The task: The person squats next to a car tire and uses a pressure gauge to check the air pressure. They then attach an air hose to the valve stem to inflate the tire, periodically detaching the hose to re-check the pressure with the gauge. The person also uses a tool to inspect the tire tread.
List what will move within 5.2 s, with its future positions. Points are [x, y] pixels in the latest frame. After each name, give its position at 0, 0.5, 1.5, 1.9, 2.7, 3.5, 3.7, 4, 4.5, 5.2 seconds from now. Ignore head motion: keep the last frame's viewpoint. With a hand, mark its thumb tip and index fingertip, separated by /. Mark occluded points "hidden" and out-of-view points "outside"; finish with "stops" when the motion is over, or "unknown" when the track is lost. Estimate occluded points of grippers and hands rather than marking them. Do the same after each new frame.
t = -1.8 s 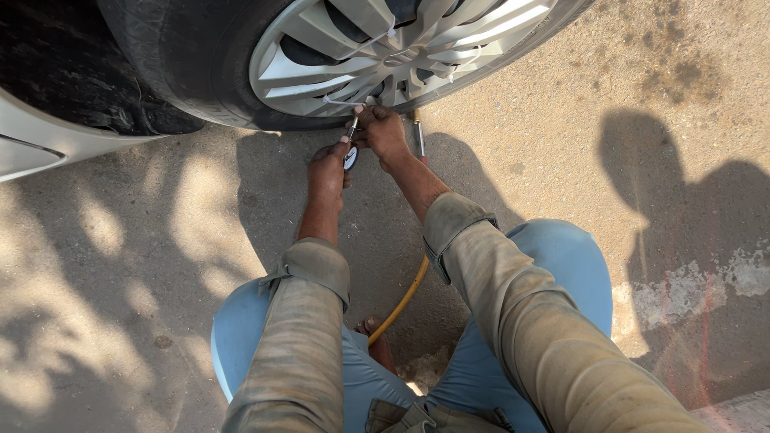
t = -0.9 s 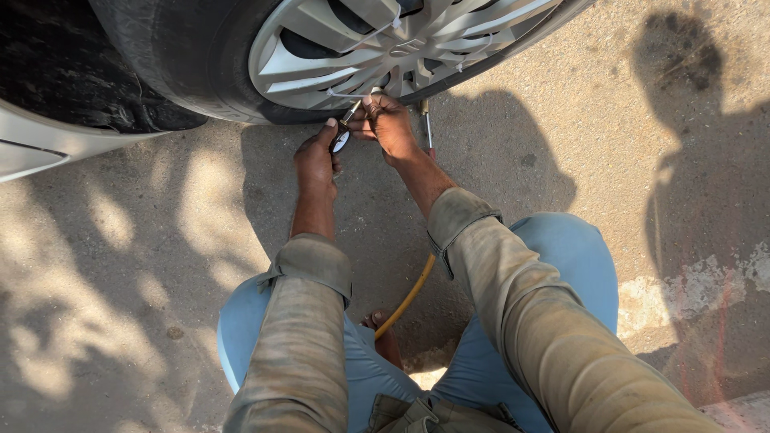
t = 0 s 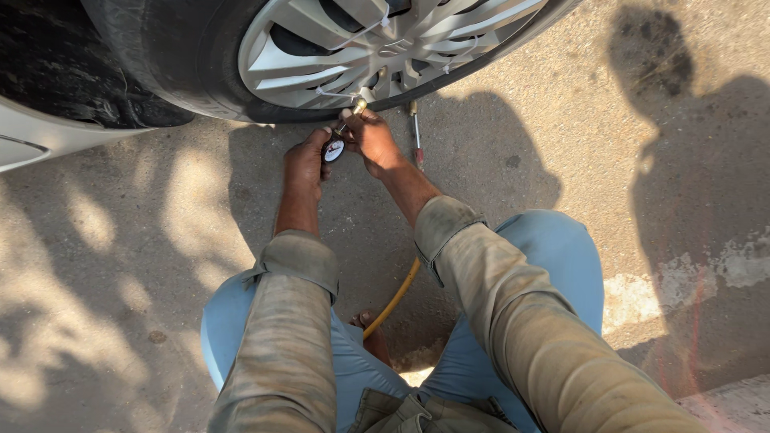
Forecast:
yellow air hose with metal nozzle: [415, 267] [424, 240] [425, 254] [423, 252] [428, 254] [428, 255] [426, 254] [418, 253] [405, 246] [392, 247]
left hand: [328, 129]/[332, 144] [356, 136]/[352, 157] [359, 106]/[359, 119] [356, 106]/[356, 113] [351, 104]/[356, 111] [355, 104]/[360, 115] stops
right hand: [350, 113]/[345, 118] [426, 188]/[436, 188] [403, 187]/[406, 174] [401, 184]/[405, 173] [399, 184]/[405, 175] [400, 184]/[407, 173] [400, 183]/[406, 174] stops

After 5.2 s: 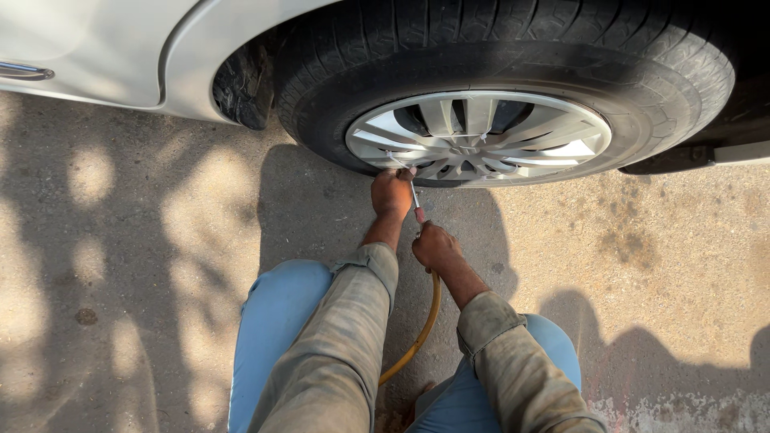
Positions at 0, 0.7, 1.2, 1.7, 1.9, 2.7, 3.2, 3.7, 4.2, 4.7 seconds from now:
yellow air hose with metal nozzle: [436, 291] [437, 294] [437, 293] [436, 293] [435, 294] [420, 288] [413, 285] [418, 291] [423, 285] [424, 288]
left hand: [414, 168]/[409, 171] [416, 171]/[411, 176] [415, 171]/[410, 174] [414, 172]/[411, 173] [415, 172]/[411, 172] [417, 170]/[411, 177] [417, 169]/[410, 177] [462, 213]/[443, 195] [484, 85]/outside [432, 66]/[394, 41]
right hand: [423, 241]/[426, 236] [423, 242]/[429, 237] [423, 242]/[428, 241] [423, 243]/[428, 241] [423, 243]/[427, 241] [421, 241]/[426, 237] [419, 241]/[425, 239] [407, 236]/[416, 236] [415, 238]/[422, 237] [415, 238]/[421, 236]

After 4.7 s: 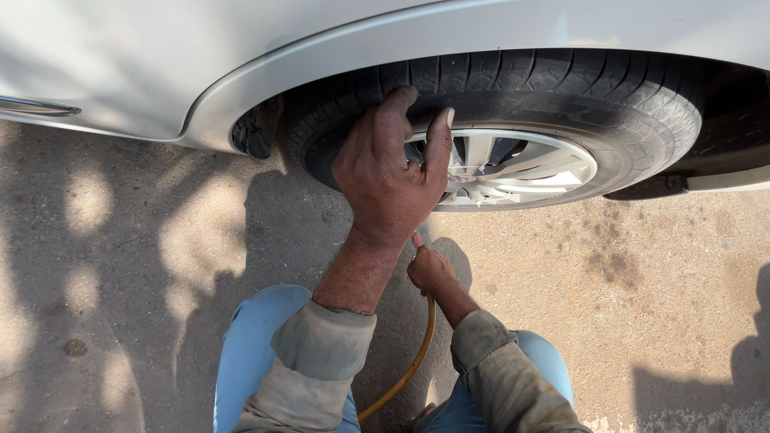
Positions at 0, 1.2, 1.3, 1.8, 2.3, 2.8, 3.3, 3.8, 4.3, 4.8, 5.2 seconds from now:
dial tire pressure gauge: hidden [428, 275] [411, 259] [393, 244] [382, 230] [376, 214] [371, 206] [373, 206] [372, 208] [372, 210] [380, 212]
yellow air hose with metal nozzle: [432, 313] [484, 343] stops
left hand: [446, 118]/[413, 98] [387, 217]/[369, 238] [388, 216]/[379, 244] [393, 222]/[392, 247] [383, 208]/[387, 229] [382, 196]/[367, 205] [376, 192]/[371, 205] [374, 190]/[371, 201] [369, 193]/[370, 202] [372, 195]/[370, 202] [381, 206]/[376, 214]
right hand: [417, 263]/[422, 261] [411, 243]/[416, 246] [404, 221]/[405, 231] [406, 198]/[409, 218] [396, 195]/[389, 208] [404, 190]/[393, 193] stops

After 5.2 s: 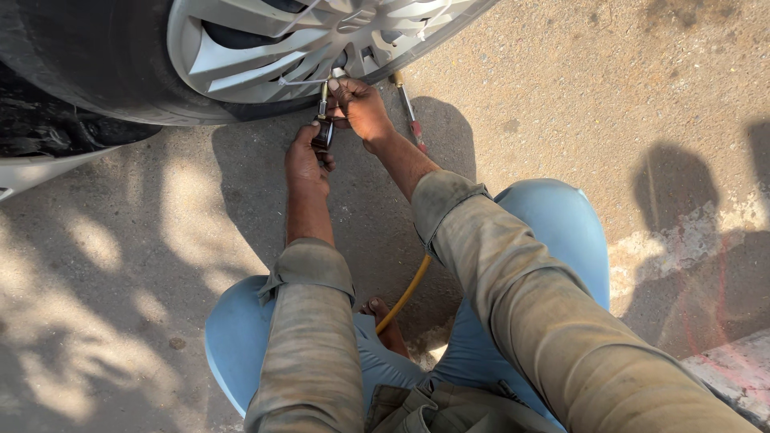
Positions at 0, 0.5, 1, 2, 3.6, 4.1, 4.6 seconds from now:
dial tire pressure gauge: [322, 130] [329, 130] [328, 132] [286, 136] stops
left hand: [317, 123]/[322, 133] [313, 124]/[325, 131] [310, 124]/[324, 134] [265, 128]/[264, 158] [259, 125]/[252, 144] stops

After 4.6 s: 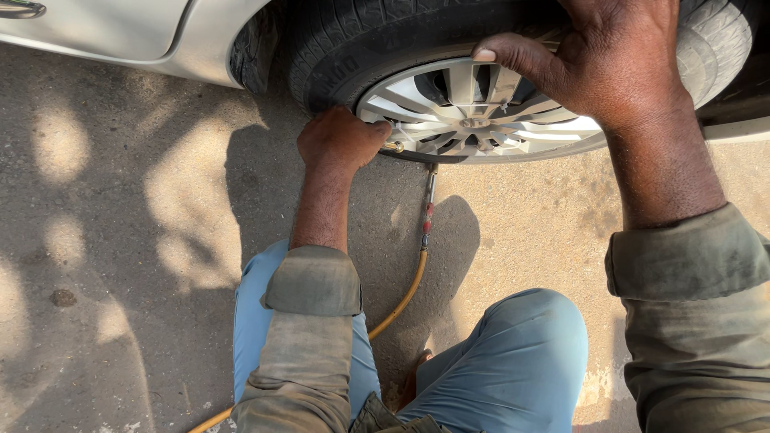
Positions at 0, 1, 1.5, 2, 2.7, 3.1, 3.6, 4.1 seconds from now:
dial tire pressure gauge: [391, 146] [391, 145] [391, 146] [391, 147] [375, 135] [374, 141] [372, 144] [365, 135]
left hand: [385, 129]/[352, 137] [385, 127]/[352, 135] [384, 126]/[353, 136] [383, 128]/[353, 139] [375, 115]/[345, 131] [377, 123]/[344, 136] [374, 127]/[347, 145] [371, 122]/[326, 117]

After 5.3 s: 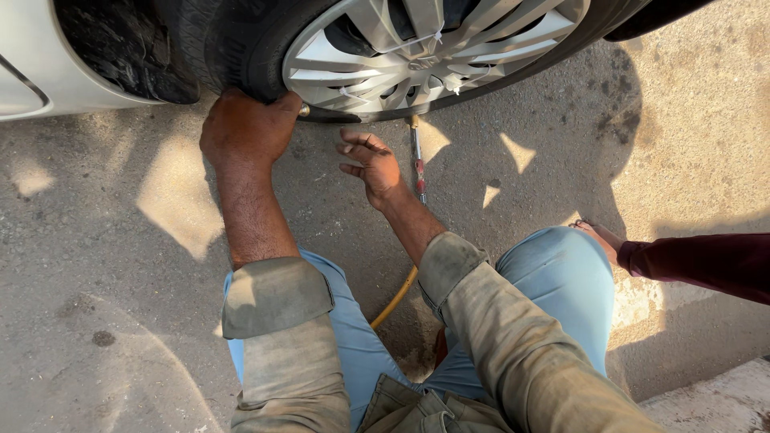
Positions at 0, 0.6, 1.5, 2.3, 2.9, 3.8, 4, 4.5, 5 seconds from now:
dial tire pressure gauge: [302, 111] [381, 217] [421, 205] [409, 209] [410, 218] [411, 225] [412, 229] [418, 234] [412, 196]
yellow air hose with metal nozzle: [410, 277] [410, 277] [410, 277] [410, 277] [410, 277] [410, 277] [410, 277] [410, 277] outside
left hand: [298, 98]/[254, 111] [323, 127]/[314, 127] [365, 117]/[363, 115] [346, 104]/[347, 102] [352, 102]/[358, 103] [362, 102]/[367, 103] [363, 101]/[368, 102] [365, 99]/[368, 103] [417, 128]/[409, 145]
right hand: [346, 145]/[342, 138] [379, 185]/[372, 199] [403, 189]/[408, 194] [394, 203]/[400, 207] [393, 211]/[402, 215] [391, 215]/[399, 218] [392, 216]/[398, 217] [395, 216]/[404, 217] [401, 186]/[401, 183]

